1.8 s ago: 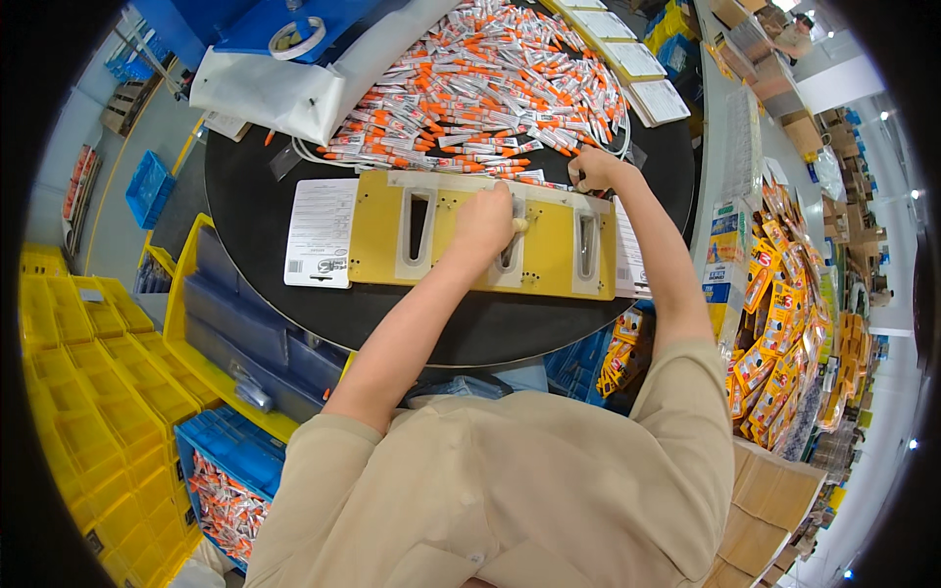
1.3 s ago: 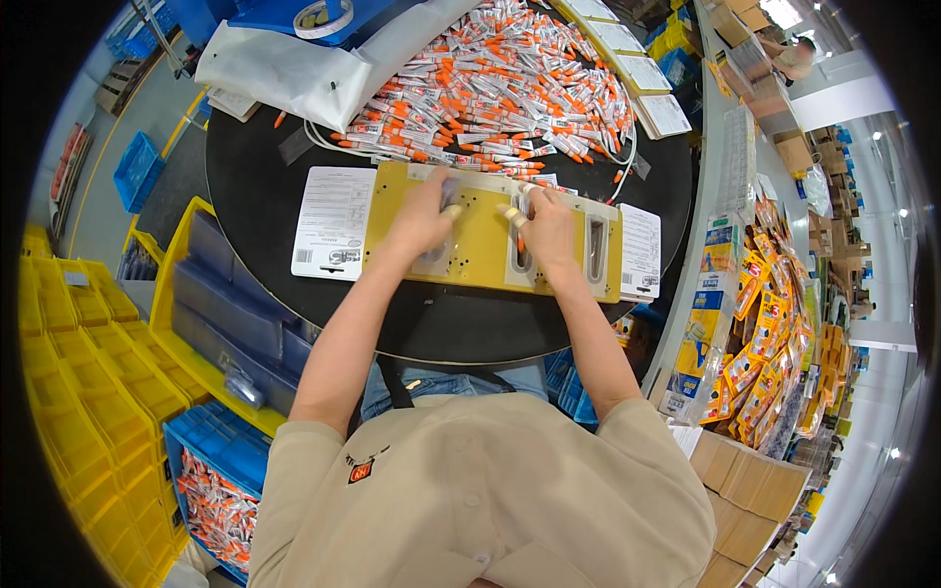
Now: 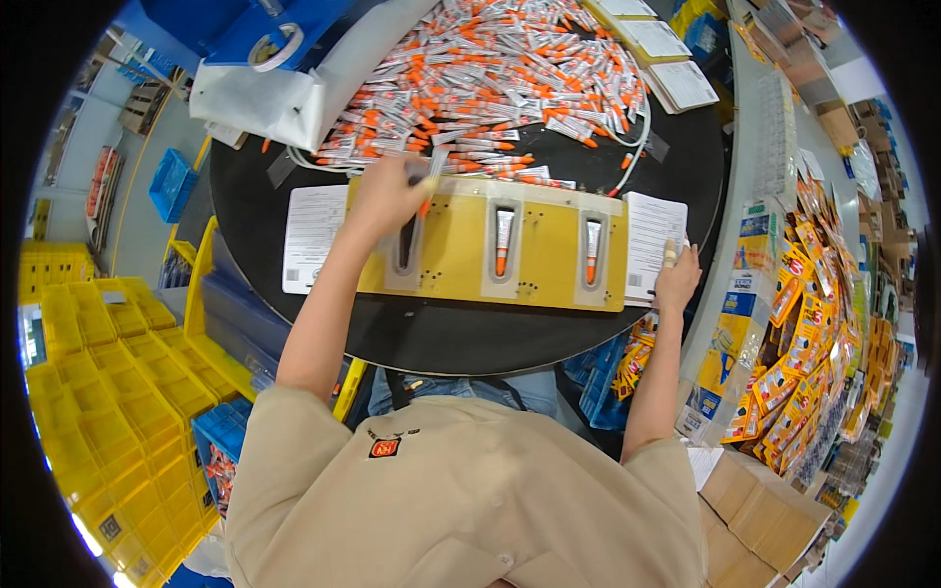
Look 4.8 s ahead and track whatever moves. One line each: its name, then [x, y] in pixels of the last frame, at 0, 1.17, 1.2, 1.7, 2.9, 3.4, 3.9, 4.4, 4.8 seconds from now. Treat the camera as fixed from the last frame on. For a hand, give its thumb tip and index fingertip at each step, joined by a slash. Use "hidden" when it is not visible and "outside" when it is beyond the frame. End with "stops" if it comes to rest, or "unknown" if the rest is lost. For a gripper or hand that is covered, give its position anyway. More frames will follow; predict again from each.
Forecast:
yellow three-slot jig: [490, 243] [490, 243] [490, 243] [458, 242] hidden hidden hidden hidden hidden
yellow three-slot jig: [640, 24] [640, 24] [640, 24] [650, 41] [487, 247] [478, 246] stops
orange-capped glue tube: hidden hidden hidden hidden hidden hidden hidden [599, 151] [591, 225]
printed backing card: [656, 247] [479, 253] [479, 253] [442, 251] hidden hidden hidden hidden hidden
printed backing card: hidden [567, 263] [567, 262] [531, 274] hidden hidden hidden hidden hidden
printed backing card: [313, 238] [383, 252] [383, 251] [352, 234] hidden hidden hidden hidden hidden
printed backing card: hidden hidden hidden hidden [577, 260] [484, 241] [548, 136] hidden hidden
stack of clear plastic blisters: hidden hidden hidden hidden [297, 285] [296, 270] [552, 285] [570, 256] [513, 224]
left hand: [435, 185]/[426, 171] [388, 259]/[374, 200] [393, 268]/[387, 205] [465, 279]/[466, 231] [296, 256]/[291, 258] [291, 238]/[289, 232] [566, 303]/[566, 268] [592, 268]/[566, 240] [532, 235]/[523, 217]
right hand: [667, 247]/[682, 236] [599, 263]/[607, 233] [605, 257]/[614, 229] [683, 265]/[673, 279] [572, 331]/[602, 331] [487, 306]/[469, 283] [589, 206]/[584, 197] [611, 145]/[630, 147] [598, 222]/[597, 208]

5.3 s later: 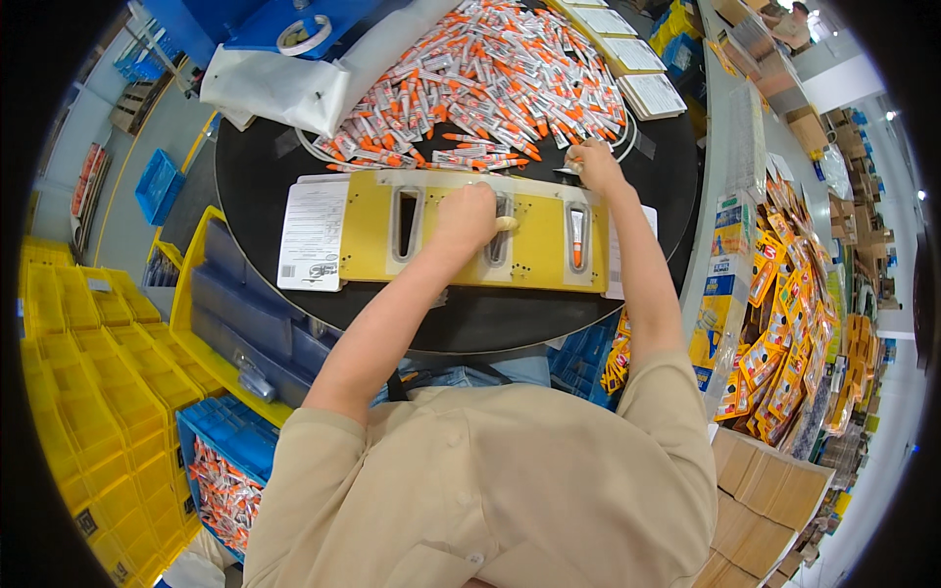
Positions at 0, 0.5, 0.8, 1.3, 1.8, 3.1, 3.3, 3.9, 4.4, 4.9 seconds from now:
yellow three-slot jig: hidden hidden hidden hidden hidden hidden hidden outside [613, 44] [613, 44]
yellow three-slot jig: [478, 229] [478, 229] [478, 229] [478, 229] [478, 229] [463, 249] [413, 238] [266, 135] hidden hidden
yellow three-slot jig: [612, 37] [612, 37] [612, 37] [612, 37] [612, 37] [620, 42] [633, 63] [605, 197] [480, 229] [480, 229]
orange-capped glue tube: [570, 168] [499, 231] [497, 231] [497, 231] hidden hidden hidden hidden hidden hidden
orange-capped glue tube: hidden hidden hidden [416, 124] [422, 231] hidden hidden hidden hidden hidden
printed backing card: hidden hidden hidden [636, 246] [487, 251] [460, 246] [460, 246] hidden hidden hidden
printed backing card: hidden hidden hidden hidden [526, 226] [546, 254] [546, 254] [546, 254] hidden hidden
printed backing card: hidden hidden hidden hidden [313, 225] [372, 239] [328, 205] hidden hidden hidden
printed backing card: hidden hidden hidden hidden hidden hidden hidden [660, 170] [660, 170] [473, 235]
stack of clear plastic blisters: [497, 223] [414, 222] [407, 229] [405, 232] hidden hidden hidden hidden hidden hidden
stack of clear plastic blisters: hidden hidden hidden hidden hidden hidden hidden [382, 316] [291, 253] [301, 235]
left hand: [511, 223]/[477, 206] [428, 207]/[412, 186] [416, 214]/[378, 190] [401, 144]/[409, 141] [403, 230]/[417, 224] [389, 262]/[389, 206] [361, 223]/[367, 177] [415, 281]/[408, 285] [300, 222]/[290, 213] [309, 218]/[297, 211]
right hand: [577, 163]/[572, 157] [485, 207]/[504, 196] [617, 210]/[623, 201] [650, 243]/[664, 232] [547, 224]/[558, 222] [679, 240]/[669, 256] [648, 280]/[636, 290] [652, 263]/[664, 270] [573, 321]/[591, 322] [473, 286]/[460, 252]

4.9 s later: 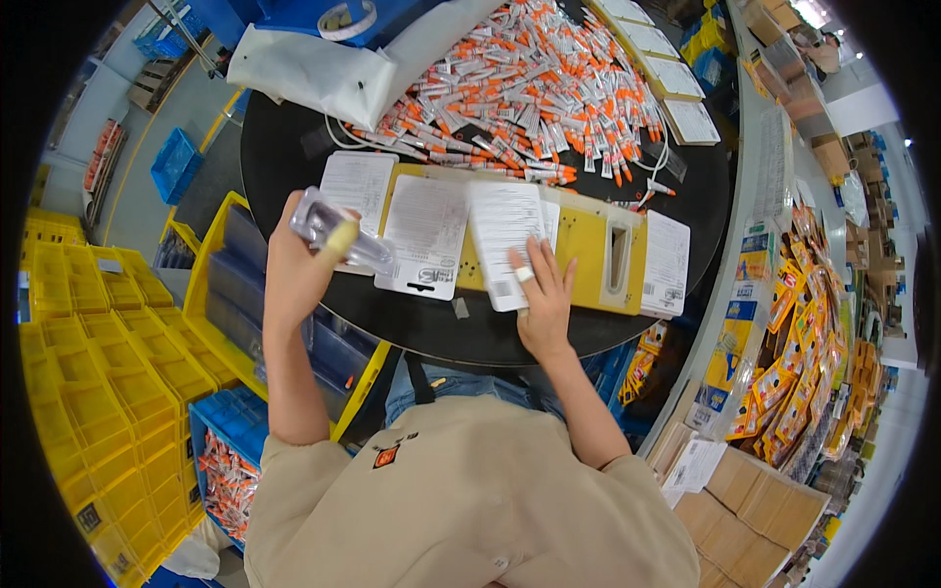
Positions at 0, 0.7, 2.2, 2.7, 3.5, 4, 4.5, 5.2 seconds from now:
yellow three-slot jig: [653, 59] [653, 59] [653, 59] [653, 59] [653, 59] [653, 59] [653, 59] [682, 120]
yellow three-slot jig: [520, 238] [520, 238] [520, 238] [520, 238] [520, 238] [520, 238] [520, 238] [384, 197]
orange-capped glue tube: hidden hidden hidden [481, 93] [445, 225] [445, 225] hidden hidden
printed backing card: [509, 243] [823, 287] hidden hidden hidden hidden hidden hidden
printed backing card: hidden hidden hidden [663, 262] [677, 258] [499, 251] stops
printed backing card: hidden hidden hidden hidden [682, 254] [532, 246] [579, 272] [579, 272]
printed backing card: hidden hidden [344, 206] [344, 206] [344, 206] [368, 203] [421, 233] [323, 145]
stack of clear plastic blisters: [341, 235] [604, 263] [443, 226] [435, 230] hidden hidden hidden hidden
left hand: [355, 221]/[339, 211] [619, 270]/[606, 240] [454, 220]/[429, 191] [472, 120]/[474, 109] [413, 204]/[391, 167] [339, 202]/[320, 186] [421, 251]/[429, 195] [493, 259]/[495, 227]
right hand: [510, 297]/[502, 262] [775, 227]/[777, 224] [566, 252]/[566, 218] [647, 258]/[672, 227] [695, 264]/[706, 259] [564, 247]/[579, 227] [651, 248]/[663, 234] [578, 347]/[566, 351]

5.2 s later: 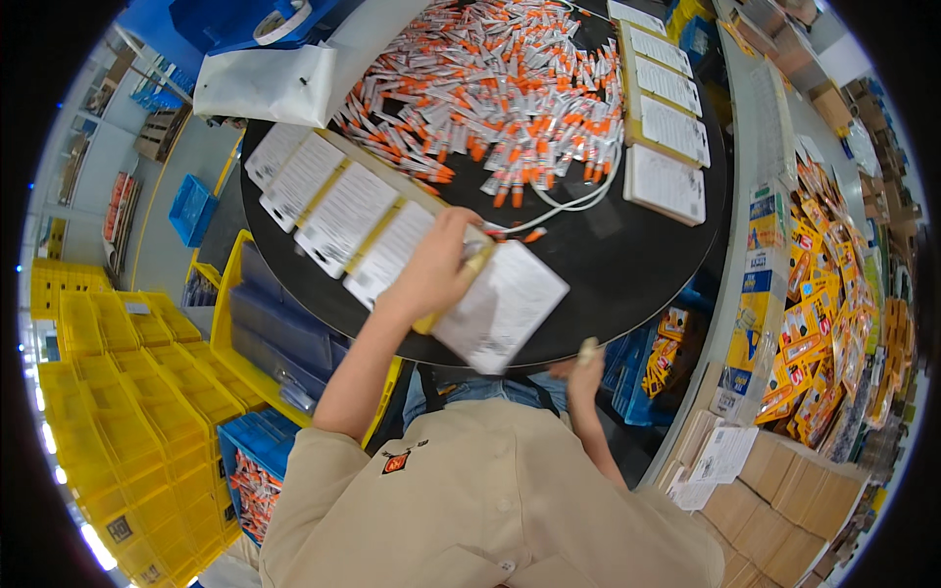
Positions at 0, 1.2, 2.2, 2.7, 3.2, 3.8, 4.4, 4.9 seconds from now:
yellow three-slot jig: [659, 91] [517, 236] stops
orange-capped glue tube: hidden hidden hidden [624, 137] [617, 236] stops
orange-capped glue tube: hidden hidden hidden hidden [583, 134] [539, 237] stops
orange-capped glue tube: hidden hidden hidden hidden hidden hidden [421, 118] [446, 224]
printed backing card: [659, 51] [543, 237] hidden hidden hidden hidden hidden hidden
printed backing card: hidden hidden hidden hidden hidden [669, 231] [672, 238] [689, 224]
stack of clear plastic blisters: hidden [317, 237] [607, 239] [546, 229] [507, 234] [448, 232] [445, 237] hidden
left hand: [477, 262]/[475, 231] [308, 211]/[313, 214] [618, 239]/[593, 216] [561, 230]/[553, 209] [531, 229]/[499, 217] [434, 221]/[407, 212] [422, 128]/[419, 122] [421, 218]/[407, 207]
right hand: [590, 341]/[579, 347] [557, 300]/[548, 267] [756, 156]/[751, 144] [642, 140]/[633, 134] [588, 148]/[595, 136] [541, 215]/[543, 196] [682, 229]/[712, 223] [704, 231]/[715, 227]

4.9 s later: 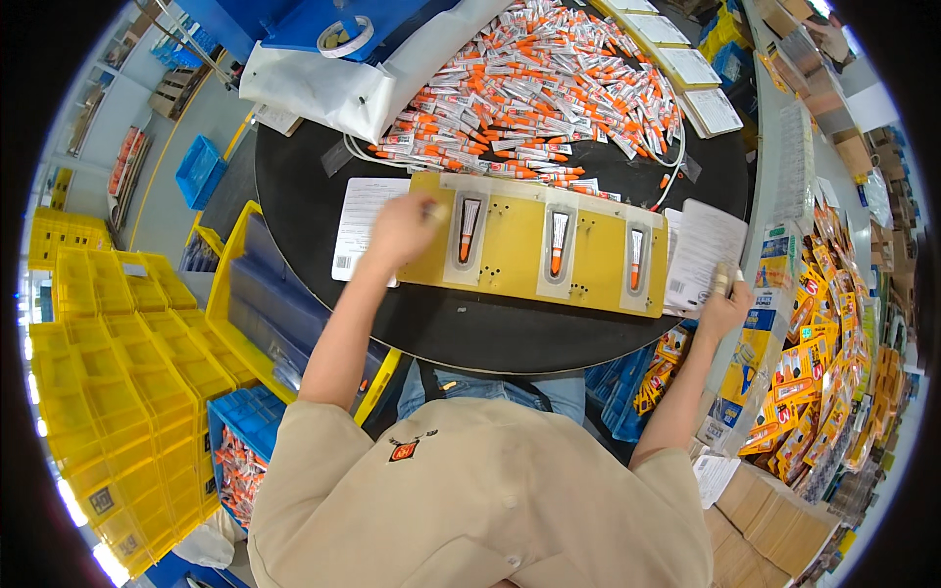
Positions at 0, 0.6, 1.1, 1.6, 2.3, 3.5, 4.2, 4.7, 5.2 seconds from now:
yellow three-slot jig: [540, 243] [540, 243] [540, 243] [503, 256] [319, 153] hidden hidden hidden hidden
yellow three-slot jig: [673, 47] [673, 47] [673, 47] [684, 65] [660, 217] [523, 251] stops
orange-capped glue tube: hidden hidden hidden hidden hidden hidden hidden [643, 194] [621, 266]
printed backing card: hidden hidden hidden hidden [716, 182] [452, 264] hidden hidden hidden
printed backing card: [706, 257] [534, 256] [529, 247] [506, 256] hidden hidden hidden hidden hidden
printed backing card: hidden hidden [608, 280] [588, 276] [588, 276] hidden hidden hidden hidden
printed backing card: [365, 228] [426, 235] [434, 241] [416, 229] hidden hidden hidden hidden hidden
stack of clear plastic blisters: hidden hidden hidden hidden hidden [312, 253] [621, 265] [586, 258] [510, 247]
left hand: [441, 214]/[427, 201] [385, 210]/[376, 188] [477, 235]/[477, 185] [494, 252]/[517, 206] [576, 302]/[577, 252] [305, 225]/[309, 213] [624, 276]/[615, 252] [605, 263]/[585, 246] [540, 244]/[506, 228]
right hand: [718, 265]/[730, 262] [563, 270]/[575, 237] [628, 289]/[636, 257] [713, 275]/[703, 287] [694, 292]/[705, 297] [477, 307]/[460, 288] [782, 212]/[779, 206] [644, 187]/[647, 168] [613, 189]/[620, 178]

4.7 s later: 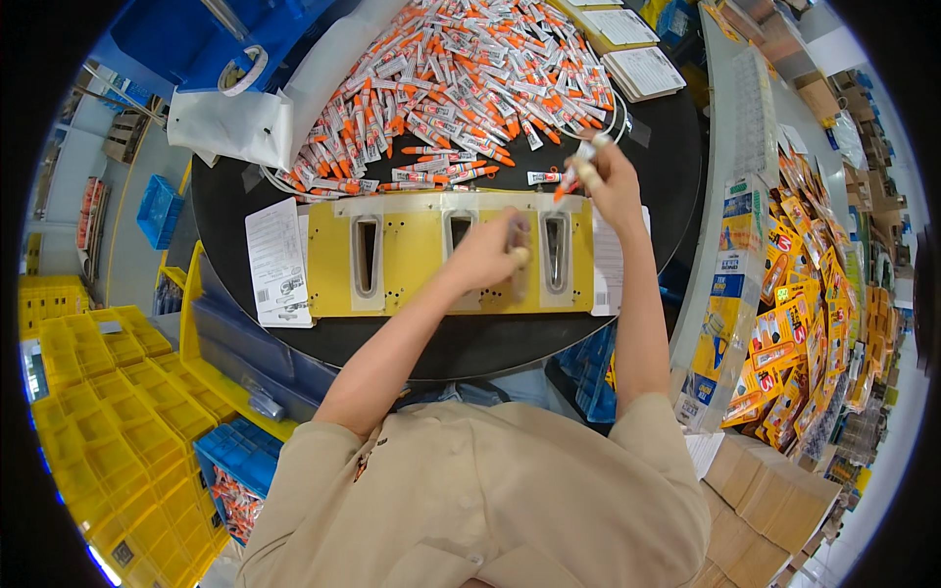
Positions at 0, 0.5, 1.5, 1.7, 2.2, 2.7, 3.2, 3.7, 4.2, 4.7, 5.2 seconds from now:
yellow three-slot jig: hidden hidden hidden hidden hidden hidden hidden hidden hidden outside [587, 11]
yellow three-slot jig: [453, 253] [453, 253] [453, 253] [453, 253] [453, 253] [453, 253] [453, 253] [460, 259] [357, 242] [233, 170] hidden
yellow three-slot jig: [603, 19] [603, 19] [603, 19] [603, 19] [603, 19] [603, 19] [603, 19] [599, 12] [620, 47] [603, 190] [475, 247]
orange-capped glue tube: [573, 171] [559, 251] [559, 251] [559, 251] hidden hidden hidden hidden hidden hidden hidden
orange-capped glue tube: [547, 178] [544, 167] [463, 253] [463, 253] [463, 253] hidden hidden hidden hidden hidden hidden
orange-capped glue tube: hidden hidden hidden hidden [431, 104] [374, 254] [369, 254] hidden hidden hidden hidden
printed backing card: hidden hidden [627, 257] [626, 258] [560, 265] [446, 269] [444, 269] [444, 269] [444, 269] hidden hidden
printed backing card: hidden hidden hidden hidden [599, 256] [496, 254] [528, 268] [526, 270] [526, 270] [526, 270] hidden
printed backing card: hidden [275, 262] [275, 262] [275, 262] [275, 262] [275, 262] [281, 261] [345, 266] [262, 219] hidden hidden
stack of clear plastic blisters: [515, 250] [435, 250] hidden hidden hidden hidden hidden hidden hidden hidden hidden
stack of clear plastic blisters: hidden hidden hidden hidden hidden hidden hidden hidden hidden [408, 368] [284, 304]
left hand: [536, 253]/[513, 237] [465, 242]/[429, 232] [437, 123]/[411, 132] [427, 116]/[418, 127] [426, 125]/[432, 118] [361, 267]/[376, 254] [254, 253]/[242, 245] [354, 289]/[336, 242] [279, 217]/[274, 190] [428, 332]/[435, 329] [280, 280]/[283, 282]
right hand: [573, 163]/[574, 141] [543, 169]/[549, 155] [633, 237]/[666, 231] [642, 239]/[659, 222] [623, 235]/[631, 229] [536, 226]/[557, 199] [498, 247]/[513, 208] [672, 203]/[689, 216] [608, 305]/[601, 312] [645, 265]/[663, 269] [566, 324]/[600, 319]

